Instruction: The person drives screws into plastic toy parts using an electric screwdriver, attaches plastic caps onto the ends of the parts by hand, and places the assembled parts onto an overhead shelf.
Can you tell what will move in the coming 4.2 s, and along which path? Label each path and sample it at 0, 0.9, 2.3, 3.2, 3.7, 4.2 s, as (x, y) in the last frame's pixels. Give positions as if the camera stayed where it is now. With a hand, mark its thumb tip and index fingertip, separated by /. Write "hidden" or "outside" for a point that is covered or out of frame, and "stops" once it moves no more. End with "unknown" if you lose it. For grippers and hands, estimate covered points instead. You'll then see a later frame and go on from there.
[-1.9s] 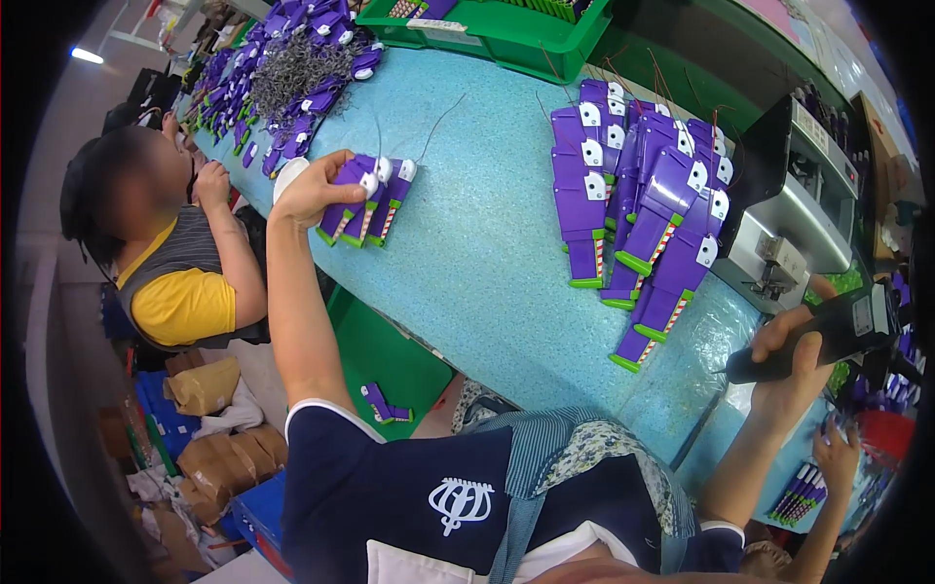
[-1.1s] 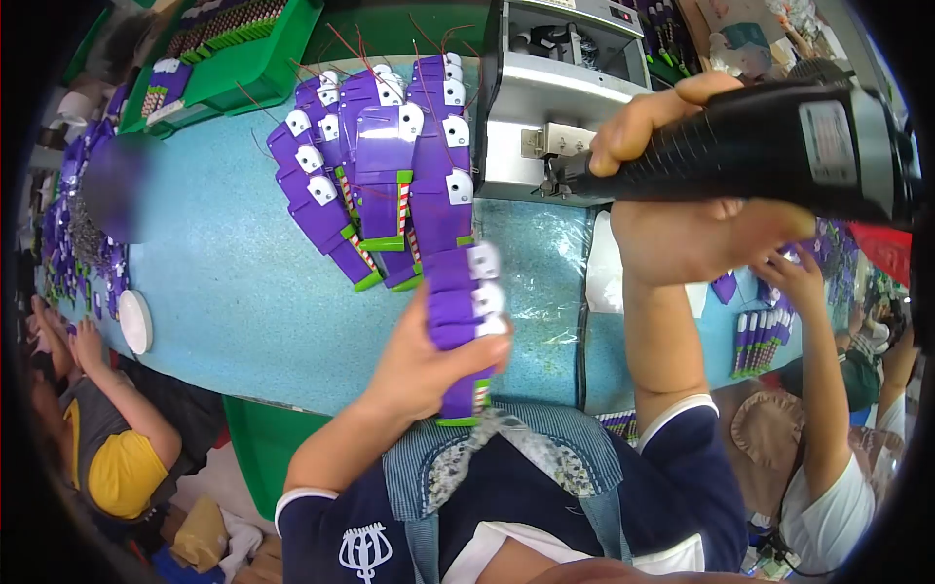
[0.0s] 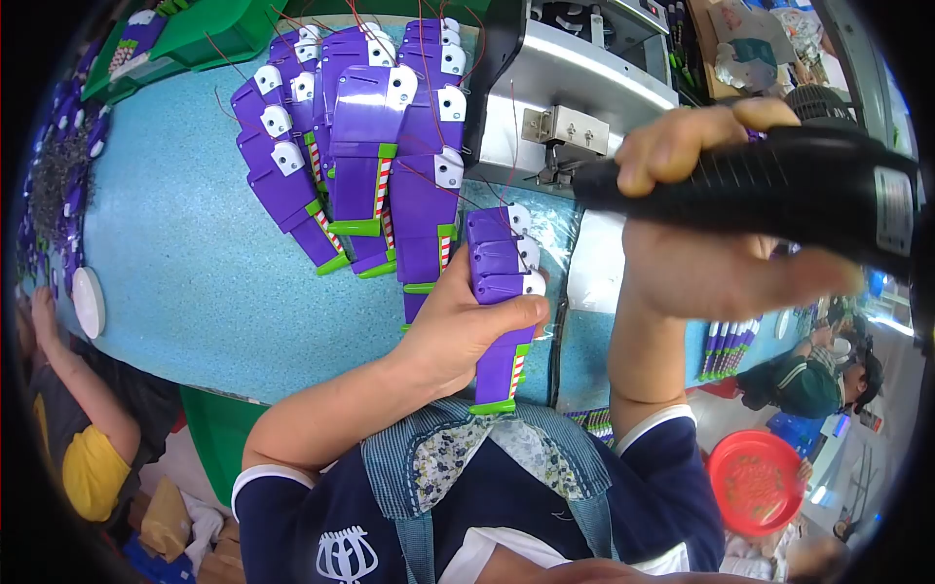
black electric screwdriver: (760, 187) (750, 162) (729, 256) (718, 267) (735, 189) (711, 289)
stack of purple toy wings: (503, 299) (512, 302) (525, 306) (522, 299) stops
left hand: (542, 307)/(524, 258) (549, 289)/(528, 253) (560, 337)/(543, 264) (563, 326)/(542, 256) (561, 294)/(539, 251) (561, 289)/(535, 256)
right hand: (843, 312)/(754, 97) (840, 286)/(761, 73) (820, 384)/(715, 134) (802, 394)/(723, 149) (850, 311)/(752, 89) (809, 414)/(702, 143)

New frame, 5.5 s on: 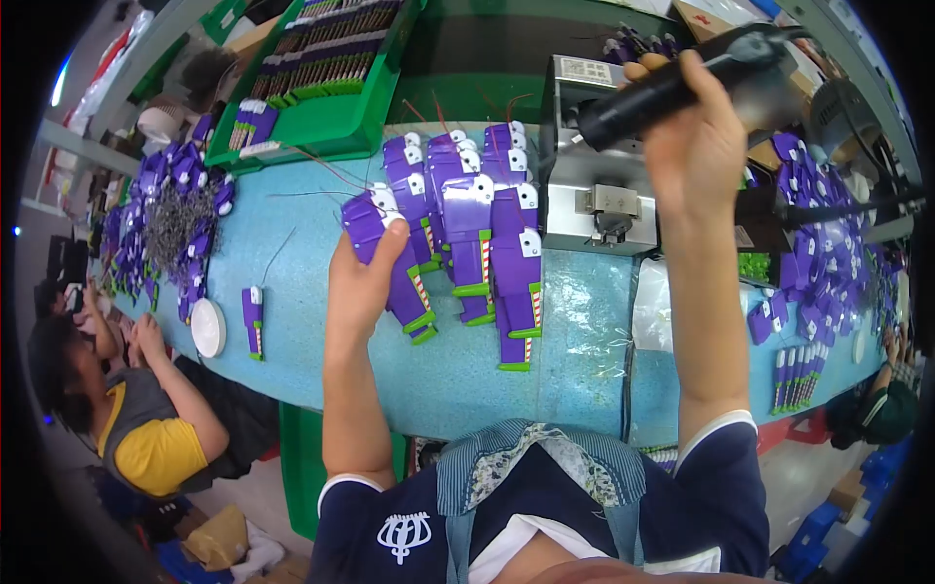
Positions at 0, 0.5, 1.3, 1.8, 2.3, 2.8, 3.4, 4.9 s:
black electric screwdriver: (675, 88) (653, 126) (653, 126) (653, 126) (653, 126) (653, 126) (653, 126) hidden
handful of green caps: hidden hidden hidden (757, 259) (575, 275) (580, 293) (591, 288) (591, 288)
purple toy wing: hidden hidden (448, 290) (491, 308) (502, 298) (507, 283) (544, 297) (573, 330)
small green cap: hidden hidden hidden hidden hidden hidden (594, 342) (625, 370)
left hand: (396, 226)/(387, 216) (418, 266)/(390, 244) (417, 270)/(423, 260) (484, 323)/(497, 280) (504, 329)/(521, 307) (526, 318)/(525, 300) (584, 346)/(567, 313) (605, 375)/(598, 345)
right hand: (690, 58)/(685, 57) (706, 174)/(705, 158) (715, 201)/(723, 194) (776, 219)/(761, 217) (558, 289)/(566, 275) (575, 297)/(580, 279) (594, 354)/(590, 330) (620, 381)/(629, 368)

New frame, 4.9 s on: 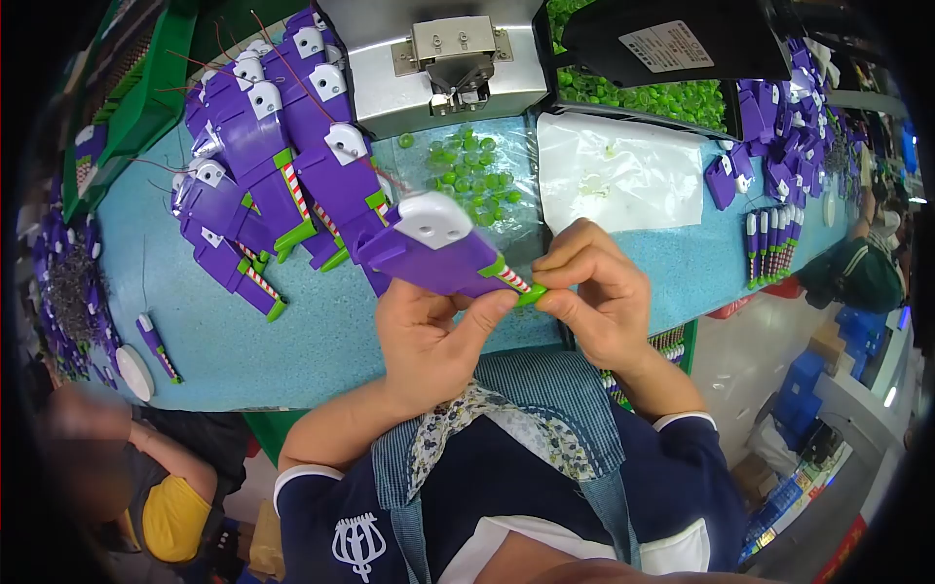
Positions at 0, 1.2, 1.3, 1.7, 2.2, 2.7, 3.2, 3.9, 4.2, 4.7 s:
purple toy wing: (438, 251) (370, 221) (378, 216) (382, 210) (363, 256) (218, 253) (311, 225) (341, 218) (337, 213) (305, 239)
purple toy wing: (348, 178) (456, 223) (462, 222) (471, 202) (450, 224) (303, 266) (336, 220) (384, 224) (390, 223) (372, 248)
purple toy wing: hidden hidden hidden hidden (350, 175) (350, 175) (350, 175) (457, 216) (488, 206) (455, 196)
small green cap: hidden (507, 291) (515, 293) (603, 183) (560, 271) hidden hidden hidden hidden hidden
small green cap: hidden hidden hidden hidden hidden hidden (519, 190) (513, 280) (602, 191) (596, 221)
left hand: (505, 306)/(482, 265) (494, 287)/(484, 252) (497, 286)/(487, 250) (483, 286)/(487, 241) (507, 290)/(493, 250) (386, 278)/(388, 239) (391, 229)/(338, 238) (497, 284)/(488, 247) (482, 268)/(478, 222) (501, 267)/(488, 236)
right hand: (534, 308)/(542, 286) (501, 313)/(499, 272) (516, 311)/(514, 276) (616, 193)/(621, 177) (561, 282)/(562, 259) (518, 206)/(520, 189) (527, 199)/(516, 176) (515, 292)/(516, 262) (606, 205)/(615, 186) (592, 232)/(597, 211)

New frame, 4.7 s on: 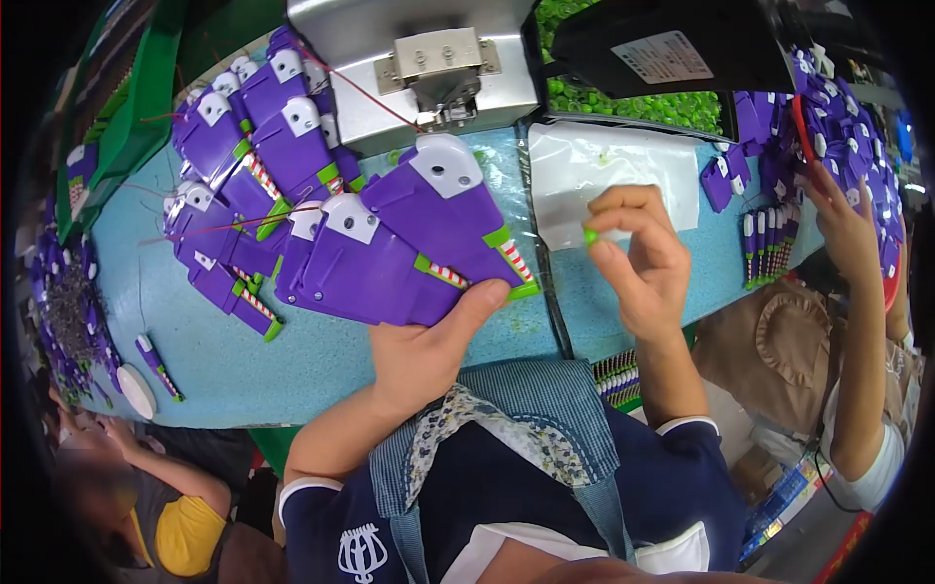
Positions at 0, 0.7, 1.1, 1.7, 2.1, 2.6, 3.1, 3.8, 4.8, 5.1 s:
purple toy wing: (297, 266) (261, 260) (245, 257) hidden hidden hidden (275, 320) hidden hidden hidden
purple toy wing: (365, 270) (301, 255) (270, 247) hidden hidden hidden (309, 318) hidden hidden hidden
purple toy wing: (446, 219) (356, 279) (295, 236) (332, 283) (366, 260) (376, 273) (376, 324) hidden hidden hidden
purple toy wing: (299, 149) (299, 149) (299, 149) (413, 225) (461, 223) (471, 210) (446, 226) (245, 287) (154, 266) (318, 290)
small green cap: (590, 235) (471, 298) hidden hidden hidden hidden hidden hidden hidden hidden
small green cap: hidden hidden hidden (500, 307) (514, 309) (586, 196) (539, 298) hidden hidden hidden
small green cap: hidden hidden hidden hidden hidden hidden hidden hidden (512, 230) (494, 300)
left hand: (495, 287)/(481, 256) (436, 305)/(425, 264) (347, 243)/(300, 243) (469, 324)/(449, 273) (495, 316)/(476, 251) (459, 311)/(445, 245) (490, 300)/(478, 276) (338, 332)/(327, 280) (256, 217)/(215, 206) (454, 312)/(408, 241)
right hand: (587, 246)/(591, 225) (511, 282)/(519, 262) (510, 247)/(502, 231) (495, 330)/(510, 291) (520, 322)/(520, 291) (597, 209)/(602, 190) (533, 317)/(536, 286) (499, 245)/(495, 226) (522, 238)/(516, 217) (489, 314)/(497, 275)

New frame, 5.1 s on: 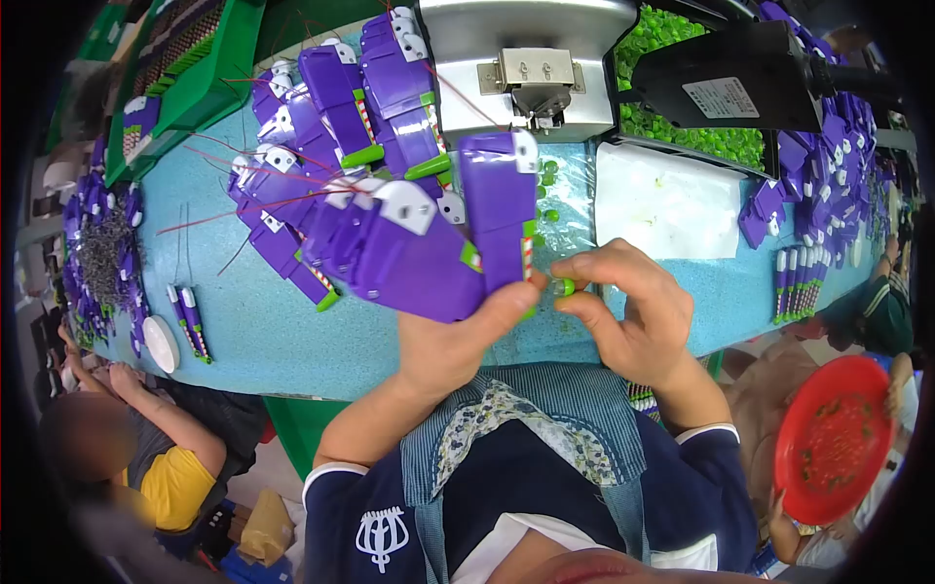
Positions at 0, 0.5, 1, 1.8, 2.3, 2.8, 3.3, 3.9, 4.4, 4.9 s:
purple toy wing: (409, 255) (457, 246) (459, 237) (467, 297) hidden hidden hidden hidden hidden hidden
purple toy wing: (500, 204) (550, 221) (556, 211) (539, 209) (456, 215) outside outside hidden hidden hidden
purple toy wing: (443, 244) (443, 244) (443, 244) (443, 244) (443, 244) (443, 244) (443, 244) (434, 244) (506, 232) (530, 211)
small green cap: (565, 288) (585, 293) (649, 213) (581, 306) hidden hidden hidden hidden hidden hidden
small green cap: hidden hidden hidden hidden hidden hidden hidden (596, 230) (555, 301) (652, 213)
left hand: (524, 296)/(492, 227) (553, 297)/(525, 229) (531, 299)/(523, 229) (550, 291)/(536, 251) (493, 305)/(482, 237) outside outside (460, 288)/(411, 268) (541, 301)/(525, 278) (525, 259)/(543, 241)
right hand: (557, 301)/(573, 264) (580, 306)/(594, 279) (655, 225)/(661, 210) (567, 323)/(579, 298) (560, 282)/(566, 258) (573, 229)/(568, 209) (580, 219)/(580, 201) (596, 238)/(604, 218) (556, 312)/(577, 283) (660, 226)/(665, 214)

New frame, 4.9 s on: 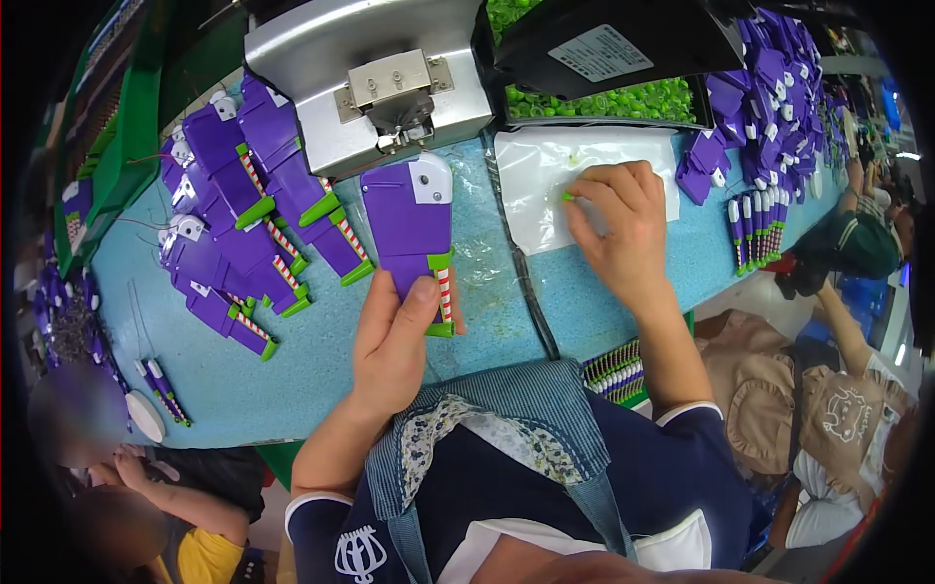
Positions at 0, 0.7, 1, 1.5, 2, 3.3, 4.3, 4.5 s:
purple toy wing: (412, 234) (397, 275) (391, 269) (165, 189) (210, 290) (310, 295) (168, 282) (233, 182)
purple toy wing: hidden hidden hidden hidden (278, 243) (391, 242) (201, 267) (262, 171)
small green cap: (567, 196) (518, 297) (487, 308) hidden hidden hidden hidden hidden
left hand: (420, 284)/(439, 258) (476, 323)/(455, 285) (459, 320)/(434, 282) (236, 198)/(196, 217) (305, 294)/(283, 251) (448, 304)/(427, 264) (277, 256)/(262, 252) (309, 201)/(265, 210)
right hand: (579, 207)/(580, 194) (520, 312)/(519, 285) (494, 321)/(495, 300) (458, 193)/(445, 187) (470, 300)/(446, 286) (565, 236)/(569, 217) (462, 226)/(444, 216) (458, 224)/(443, 215)

